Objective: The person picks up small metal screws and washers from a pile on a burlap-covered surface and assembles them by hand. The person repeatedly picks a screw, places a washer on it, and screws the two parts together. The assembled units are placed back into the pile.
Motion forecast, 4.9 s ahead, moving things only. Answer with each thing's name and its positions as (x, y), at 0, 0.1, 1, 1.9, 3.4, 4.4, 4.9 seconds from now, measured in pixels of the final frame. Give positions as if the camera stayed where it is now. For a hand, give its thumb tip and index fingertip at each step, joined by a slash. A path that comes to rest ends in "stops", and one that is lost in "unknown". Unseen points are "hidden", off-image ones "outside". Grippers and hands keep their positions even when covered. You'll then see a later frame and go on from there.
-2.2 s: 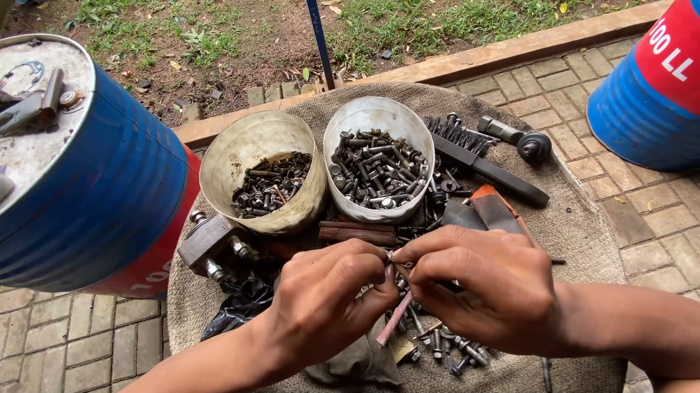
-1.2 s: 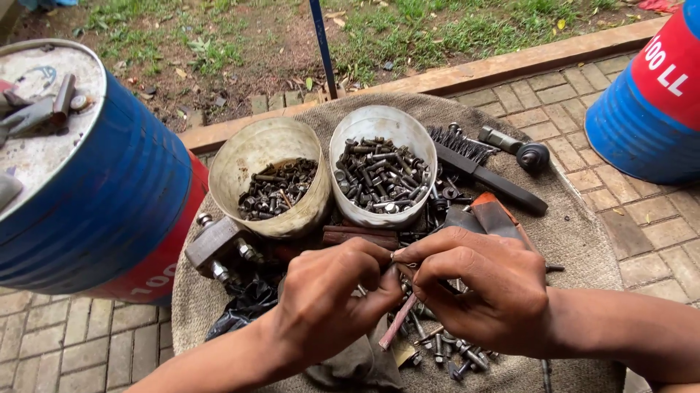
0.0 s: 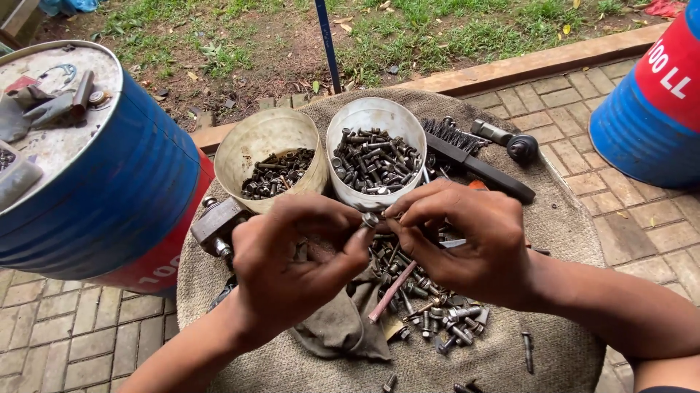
small silver bolt: (370, 221) (375, 220) (377, 237) (373, 227) (379, 227) (377, 234) (372, 221)
rolled reddish sandpaper piece: (387, 216) (396, 212) (401, 212) (378, 235) (385, 224) (381, 227) (375, 227)
left hand: (370, 234)/(346, 218) (377, 231)/(362, 213) (387, 258)/(379, 227) (382, 238)/(374, 222) (384, 245)/(376, 230) (384, 243)/(381, 226) (366, 228)/(373, 207)
right hand: (389, 228)/(402, 222) (396, 222)/(413, 216) (401, 258)/(394, 248) (388, 254)/(380, 246) (391, 242)/(386, 223) (394, 263)/(385, 247) (382, 241)/(381, 217)

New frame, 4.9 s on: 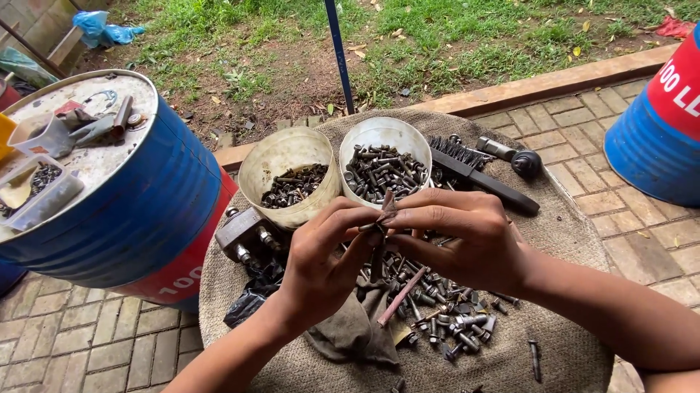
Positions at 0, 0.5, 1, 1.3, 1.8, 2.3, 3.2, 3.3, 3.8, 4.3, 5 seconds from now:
small silver bolt: (381, 226) (385, 224) (392, 248) (389, 250) (394, 240) (394, 259) (396, 252) hidden hidden hidden hidden
rolled reddish sandpaper piece: (383, 231) (379, 236) (399, 264) (394, 265) (411, 263) (406, 274) (407, 269) (406, 282) (404, 282) (407, 256) (408, 278)
left hand: (375, 232)/(381, 213) (371, 232)/(384, 213) (381, 258)/(378, 227) (381, 259)/(376, 238) (382, 252)/(389, 235) (398, 271)/(382, 255) (392, 260)/(380, 259) (393, 272)/(378, 270) (400, 273)/(379, 296) (396, 257)/(385, 255) (399, 261)/(374, 280)
right hand: (389, 245)/(388, 222) (388, 238)/(379, 224) (404, 257)/(399, 242) (403, 262)/(396, 244) (409, 250)/(403, 235) (402, 268)/(399, 248) (405, 259)/(410, 258) (407, 268)/(411, 262) (418, 307)/(421, 274) (401, 248)/(409, 248) (407, 283)/(413, 258)

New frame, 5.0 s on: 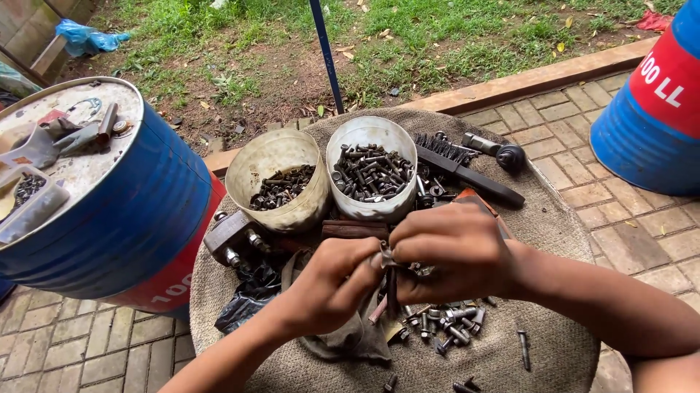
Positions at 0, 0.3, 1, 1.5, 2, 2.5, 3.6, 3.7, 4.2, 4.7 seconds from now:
small silver bolt: hidden hidden hidden hidden hidden hidden (385, 266) (386, 265) (372, 249) (366, 250)
rolled reddish sandpaper piece: (390, 275) (397, 261) (386, 274) (400, 250) (394, 276) (399, 274) (398, 249) (398, 247) (405, 269) (380, 277)
left hand: (383, 260)/(360, 280) (375, 247)/(371, 252) (378, 240)/(370, 276) (384, 254)/(374, 251) (387, 255)/(364, 288) (388, 280)/(359, 288) (390, 278)/(369, 276) (389, 273)/(372, 270) (360, 258)/(367, 251) (373, 264)/(376, 254)
right hand: (389, 281)/(396, 256) (397, 246)/(396, 244) (387, 254)/(398, 260) (388, 241)/(395, 244) (400, 288)/(411, 263) (402, 264)/(415, 260) (383, 232)/(408, 255) (386, 225)/(395, 262) (423, 249)/(413, 236) (395, 263)/(382, 249)

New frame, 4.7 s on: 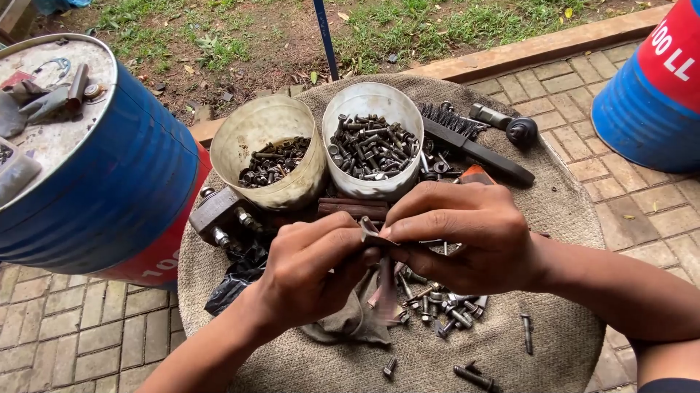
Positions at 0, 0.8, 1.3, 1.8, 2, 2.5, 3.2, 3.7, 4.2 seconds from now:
small silver bolt: (366, 235) (371, 197) (363, 199) (375, 211) (374, 210) (387, 197) hidden hidden hidden
rolled reddish sandpaper piece: (383, 267) (375, 217) (408, 249) (431, 263) stops
dark bolt with wide washer: hidden hidden hidden hidden hidden hidden (441, 171) (439, 167) (412, 199)
left hand: (374, 251)/(377, 240) (356, 209)/(353, 195) (359, 207)/(356, 195) (376, 219)/(369, 207) (375, 219)/(367, 206) (379, 220)/(378, 195) (349, 191)/(346, 190) (355, 207)/(341, 212) (381, 228)/(380, 199)
right hand: (399, 251)/(384, 235) (385, 202)/(396, 203) (408, 237)/(414, 238) (388, 218)/(377, 212) (381, 219)/(381, 212) (397, 198)/(397, 192) (429, 122)/(434, 118) (449, 165)/(443, 163) (428, 207)/(412, 193)

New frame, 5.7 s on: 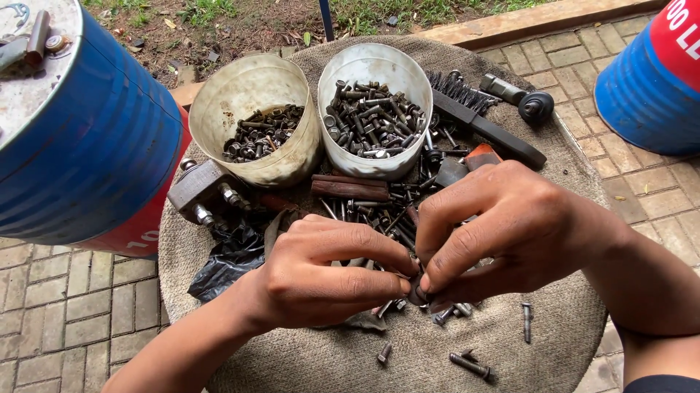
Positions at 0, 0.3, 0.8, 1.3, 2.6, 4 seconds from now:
rolled reddish sandpaper piece: (413, 216) (418, 220) (422, 224) (397, 181) (409, 201) (391, 226)
dark bolt with wide washer: (417, 291) (399, 251) (381, 205) (377, 198) (385, 215) (382, 227)
left hand: (392, 294)/(406, 288) (409, 266)/(394, 251) (383, 217)/(377, 208) (374, 211)/(374, 196) (387, 227)/(381, 215) (380, 236)/(389, 221)
right hand: (433, 305)/(425, 290) (416, 261)/(405, 242) (424, 220)/(421, 219) (396, 210)/(396, 196) (399, 229)/(402, 209) (420, 232)/(394, 215)

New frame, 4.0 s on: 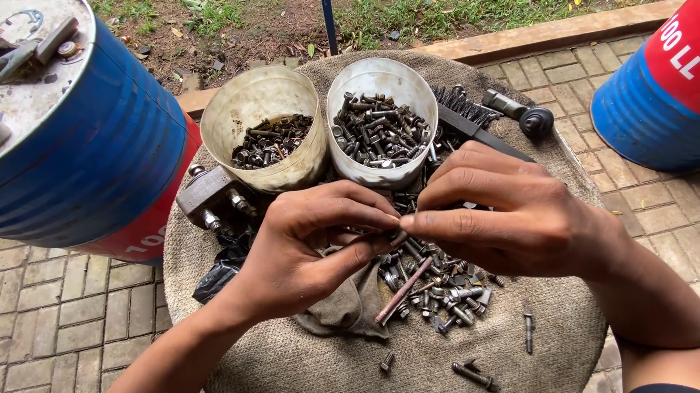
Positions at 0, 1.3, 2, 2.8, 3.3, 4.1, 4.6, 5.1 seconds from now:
rolled reddish sandpaper piece: (401, 234) (410, 235) (427, 240) (414, 238) (404, 231) (400, 218) (402, 226) (402, 230)
left hand: (389, 243)/(398, 228) (389, 247)/(397, 238) (386, 240)/(381, 215) (389, 243)/(376, 213) (386, 240)/(364, 217) (401, 243)/(380, 219) (393, 240)/(371, 219) (393, 241)/(369, 217)
right hand: (430, 240)/(404, 222) (424, 232)/(420, 228) (411, 226)/(411, 209) (407, 227)/(410, 216) (403, 233)/(406, 224) (407, 227)/(409, 217) (408, 234)/(407, 222) (402, 240)/(404, 223)

